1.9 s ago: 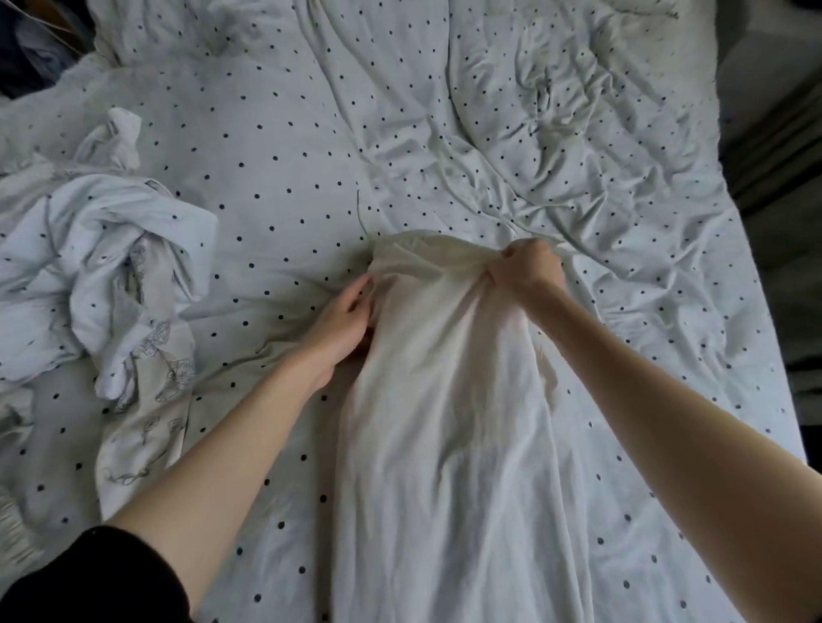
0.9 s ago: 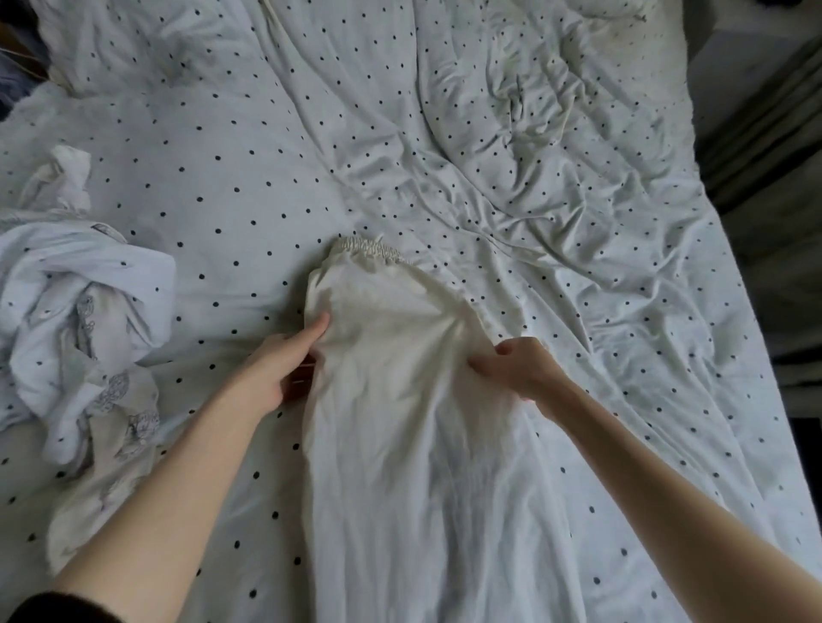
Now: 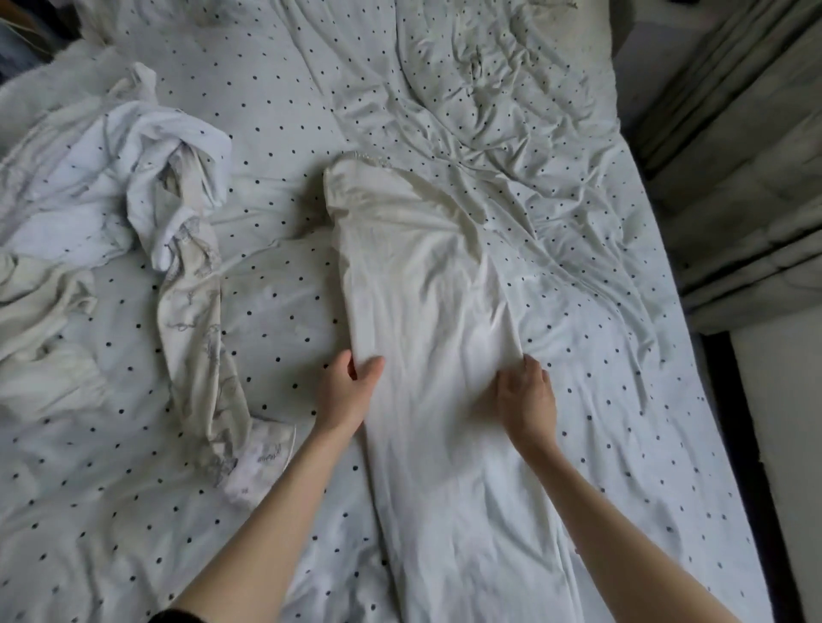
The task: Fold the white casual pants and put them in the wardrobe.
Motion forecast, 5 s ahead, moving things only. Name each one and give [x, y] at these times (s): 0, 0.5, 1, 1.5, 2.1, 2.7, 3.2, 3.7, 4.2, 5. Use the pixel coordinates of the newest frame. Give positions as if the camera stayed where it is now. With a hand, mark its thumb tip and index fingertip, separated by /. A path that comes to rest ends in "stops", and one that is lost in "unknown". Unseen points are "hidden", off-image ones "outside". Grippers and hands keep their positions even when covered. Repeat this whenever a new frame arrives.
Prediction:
white casual pants: [443, 405] [456, 447] [460, 452] [468, 499] [510, 575] [456, 433] [468, 453] [503, 531] [464, 423] [470, 434]
left hand: [380, 357]/[373, 370] [426, 590]/[421, 585] outside outside outside [439, 610]/[452, 552] outside outside outside/[484, 561] outside/[486, 598]
right hand: [507, 370]/[521, 356] [557, 565]/[558, 565] outside outside outside [512, 605]/[507, 550] outside/[556, 599] outside [539, 500]/[534, 484] [561, 608]/[517, 563]

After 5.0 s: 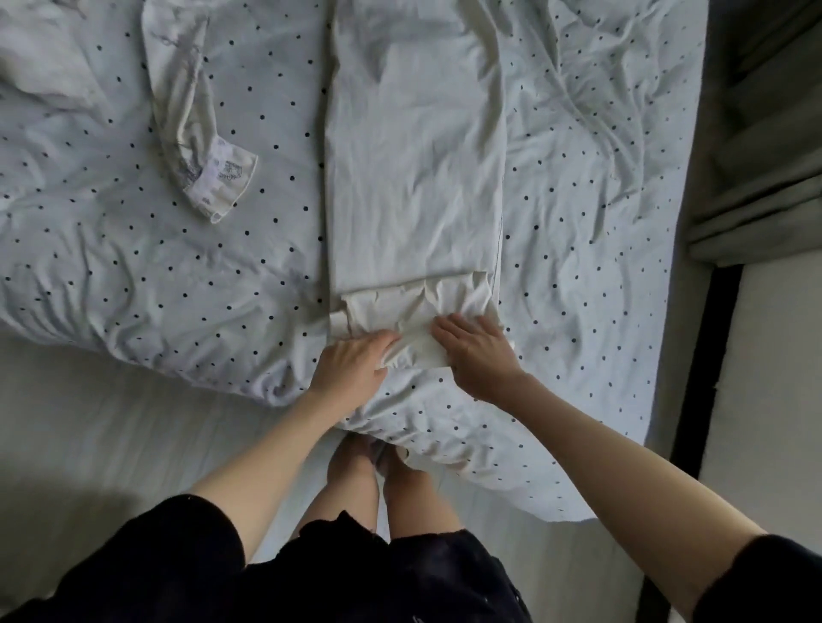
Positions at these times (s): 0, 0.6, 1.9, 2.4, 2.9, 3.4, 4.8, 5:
white casual pants: [415, 193] [426, 137] [438, 159] [433, 145] [435, 155] [442, 147] [456, 75] [438, 83]
left hand: [379, 366]/[395, 332] [376, 267]/[403, 226] [366, 151]/[390, 120] [404, 268]/[420, 176] [384, 260]/[417, 208] [400, 178]/[419, 163] [422, 87]/[432, 89] [396, 99]/[423, 55]
right hand: [454, 354]/[430, 319] [467, 204]/[474, 198] [494, 190]/[479, 191] [476, 170]/[461, 167] [438, 265]/[449, 189] [482, 208]/[489, 185] [491, 126]/[467, 86] [470, 91]/[441, 80]

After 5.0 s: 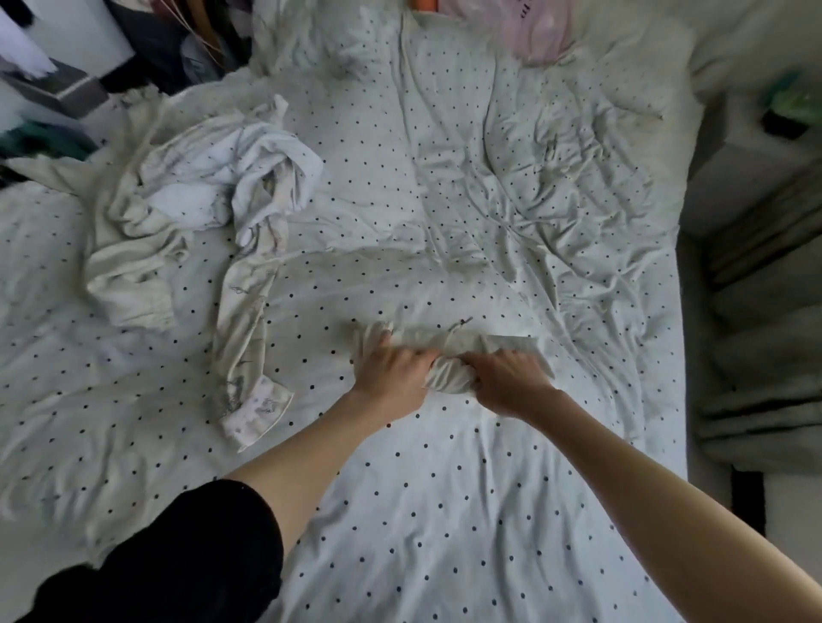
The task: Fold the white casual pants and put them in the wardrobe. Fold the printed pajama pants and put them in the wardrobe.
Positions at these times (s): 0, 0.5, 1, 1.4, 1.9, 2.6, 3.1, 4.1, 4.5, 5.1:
white casual pants: [450, 360] outside hidden hidden hidden hidden hidden hidden hidden hidden
left hand: [413, 372]/[438, 336] outside/[90, 600] unknown
right hand: [478, 372]/[453, 353] [175, 610]/[104, 594] unknown

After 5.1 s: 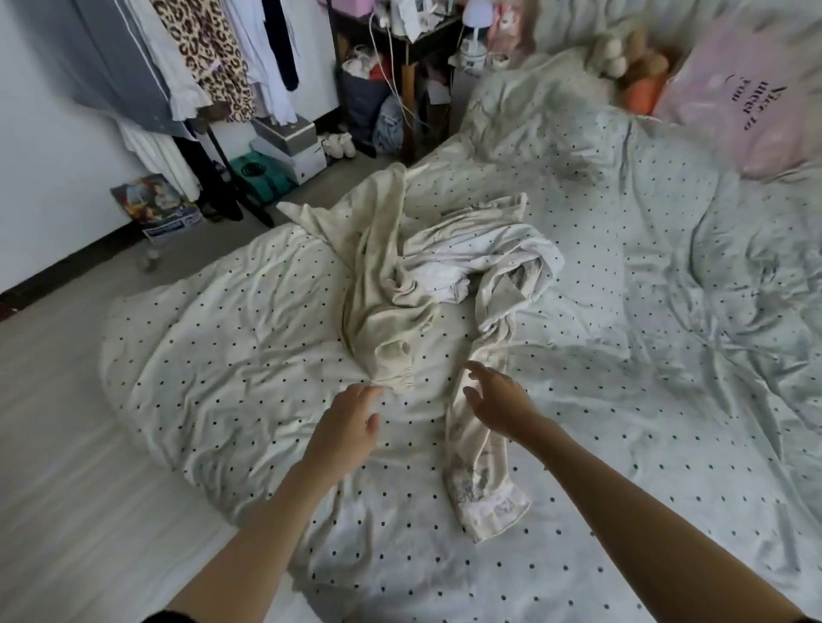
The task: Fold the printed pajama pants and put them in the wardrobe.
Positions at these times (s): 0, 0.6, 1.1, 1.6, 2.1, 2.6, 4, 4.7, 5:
beige printed pajama pants: [372, 276] [380, 262] [413, 256] [411, 255] [438, 264] [544, 264] outside [780, 330] [658, 431]
left hand: [375, 410]/[381, 383] [412, 333]/[401, 336] [506, 303]/[492, 317] [592, 334]/[631, 307] [591, 258]/[609, 246] [570, 206]/[584, 183] unknown
right hand: [465, 387]/[462, 360] [444, 358]/[450, 336] [504, 360]/[523, 366] [633, 344]/[610, 329] [583, 345]/[589, 340] [818, 243]/[786, 221] unknown

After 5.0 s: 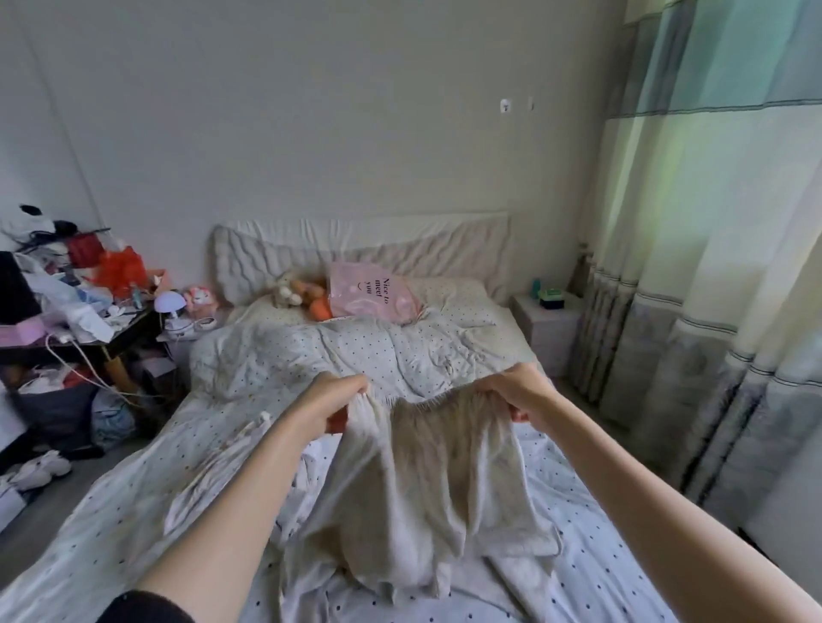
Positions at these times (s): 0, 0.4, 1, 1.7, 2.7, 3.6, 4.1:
beige printed pajama pants: [424, 520] [436, 546] [435, 549] [437, 559] [460, 522] [503, 328] [674, 110]
left hand: [360, 394]/[351, 392] [433, 439]/[435, 450] [429, 443]/[436, 442] [432, 464]/[425, 462] [443, 456]/[449, 428] [506, 85]/[492, 59] outside
right hand: [471, 390]/[491, 394] [444, 436]/[437, 450] [448, 436]/[451, 452] [448, 454]/[447, 462] [501, 410]/[489, 404] [605, 77]/[587, 70] outside

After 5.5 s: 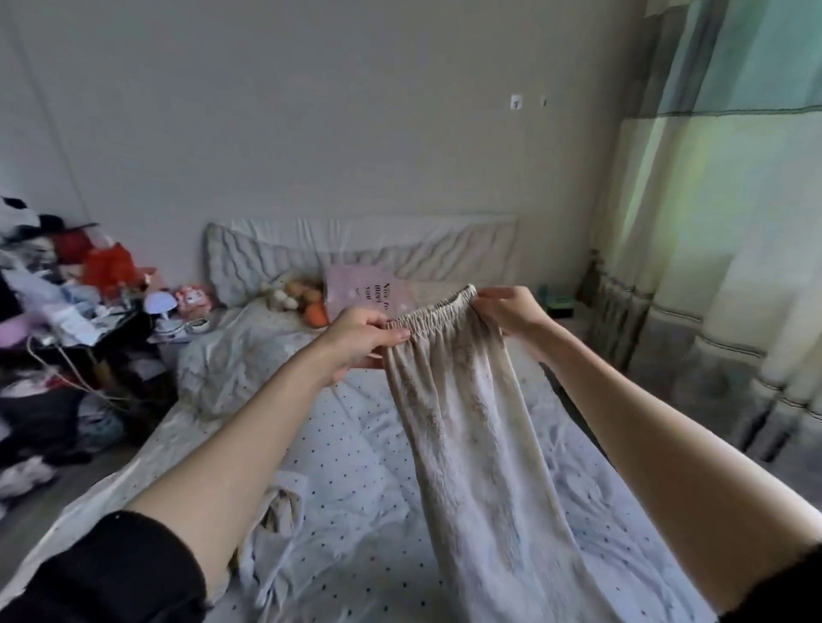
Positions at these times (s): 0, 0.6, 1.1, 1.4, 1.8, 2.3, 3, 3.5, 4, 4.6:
beige printed pajama pants: [495, 482] [412, 577] [393, 584] [399, 585] [452, 603] [449, 608] [465, 622] outside outside outside
left hand: [407, 338]/[403, 331] [237, 523]/[231, 525] [253, 544]/[248, 540] [255, 540]/[254, 529] [344, 544]/[344, 533] [355, 519]/[353, 500] outside outside outside outside
right hand: [474, 305]/[463, 308] [308, 546]/[311, 513] [269, 588]/[277, 540] [282, 586]/[286, 540] [367, 590]/[372, 563] [447, 556]/[450, 532] outside outside outside outside

